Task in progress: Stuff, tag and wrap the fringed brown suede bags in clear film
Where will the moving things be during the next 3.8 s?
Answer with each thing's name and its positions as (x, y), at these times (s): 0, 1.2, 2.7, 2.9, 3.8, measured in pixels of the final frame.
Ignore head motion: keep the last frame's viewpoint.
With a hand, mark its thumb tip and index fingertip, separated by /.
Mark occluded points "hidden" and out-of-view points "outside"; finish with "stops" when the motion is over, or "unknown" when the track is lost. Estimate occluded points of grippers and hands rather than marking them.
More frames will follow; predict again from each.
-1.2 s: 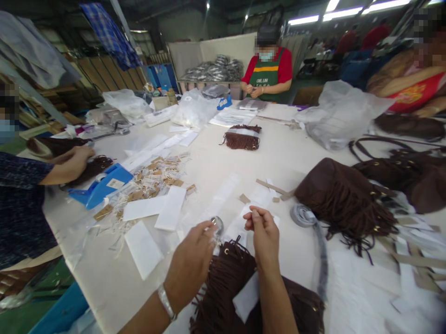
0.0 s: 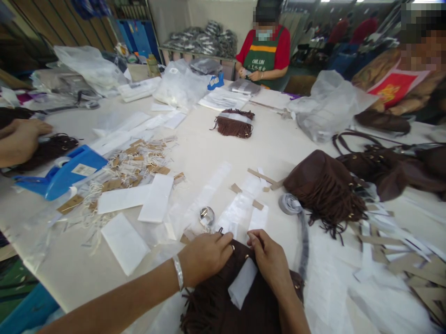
brown fringed suede bag: (240, 295) (243, 271) (247, 266) (248, 265) (248, 263)
coiled strap wrapped in film: (206, 217) (218, 217) (230, 230) (231, 230) (235, 226)
left hand: (227, 253)/(227, 252) (224, 244)/(223, 246) (217, 242)/(221, 241) stops
right hand: (252, 235)/(249, 239) (223, 212)/(215, 207) (227, 231)/(223, 230) (229, 232)/(224, 230) (231, 228)/(228, 227)

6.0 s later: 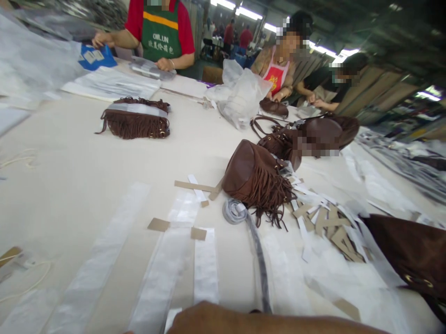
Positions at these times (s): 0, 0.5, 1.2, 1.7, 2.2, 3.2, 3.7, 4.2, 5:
coiled strap wrapped in film: (235, 211) (235, 211) (235, 211) (235, 211) (233, 212) hidden hidden hidden outside

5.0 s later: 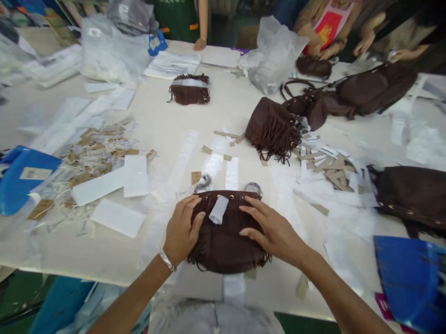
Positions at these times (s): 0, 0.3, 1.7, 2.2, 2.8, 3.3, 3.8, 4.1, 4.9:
brown fringed suede bag: (226, 232) (225, 241) hidden (243, 279) (244, 239) (246, 251) (241, 234) (241, 235) (245, 234)
white foam pad: (118, 218) (118, 218) (121, 216) (166, 239) (230, 271) (240, 245) (252, 245) (247, 250) (248, 247)
left hand: (202, 213)/(203, 199) (213, 277)/(201, 245) (100, 235)/(98, 226) outside (206, 238)/(222, 227) (196, 240)/(223, 232) (233, 254)/(248, 241) (229, 255)/(248, 247) (232, 257)/(252, 250)
right hand: (244, 229)/(241, 208) (248, 241)/(242, 226) unknown

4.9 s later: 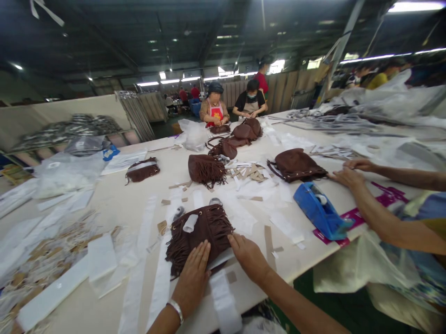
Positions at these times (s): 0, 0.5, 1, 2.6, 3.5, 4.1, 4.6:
brown fringed suede bag: (200, 238) (205, 236) (209, 234) (207, 235) (207, 237) (205, 240) (200, 243)
right hand: (238, 246)/(229, 236) (243, 239)/(236, 230) (240, 243)/(234, 241) (229, 234)/(232, 235) (237, 237)/(235, 238) (239, 238)/(238, 238) (229, 221)/(223, 213)

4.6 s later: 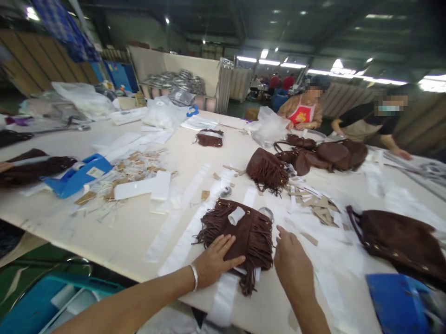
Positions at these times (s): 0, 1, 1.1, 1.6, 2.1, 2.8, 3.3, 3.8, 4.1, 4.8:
left hand: (225, 261)/(245, 258) (202, 247)/(204, 230) (204, 245)/(204, 229) (206, 238)/(210, 233) (207, 237)/(213, 232) (207, 238)/(213, 228) (202, 236)/(205, 232) (220, 249)/(224, 239) (212, 220)/(213, 218) (222, 230)/(216, 228)
right hand: (278, 242)/(274, 229) (228, 241)/(229, 235) (220, 254)/(223, 235) (222, 257)/(223, 236) (224, 257)/(224, 237) (225, 257)/(226, 238) (224, 260)/(225, 239) stops

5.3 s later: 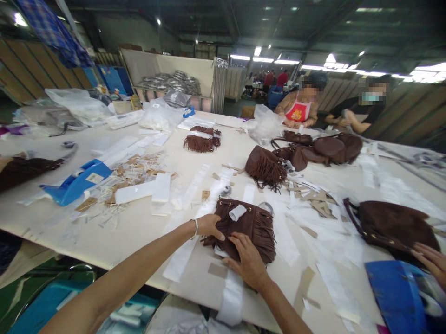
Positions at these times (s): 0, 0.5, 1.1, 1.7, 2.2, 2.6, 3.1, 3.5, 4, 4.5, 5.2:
left hand: (224, 241)/(222, 231) (215, 242)/(203, 246) (220, 244)/(217, 226) (210, 237)/(215, 234) (221, 247)/(231, 235) (228, 255)/(238, 241) (225, 255)/(238, 244) (226, 255)/(238, 245) (225, 256)/(238, 246) (225, 254)/(238, 245) (240, 240)/(240, 242)
right hand: (227, 259)/(228, 239) (227, 259)/(228, 239) (227, 259)/(229, 239) (227, 259)/(229, 240) (227, 259)/(229, 239) (256, 271)/(259, 250) (268, 277)/(273, 253) (262, 267)/(263, 268) (261, 265)/(263, 269) (263, 238)/(262, 224) (247, 217)/(244, 201)

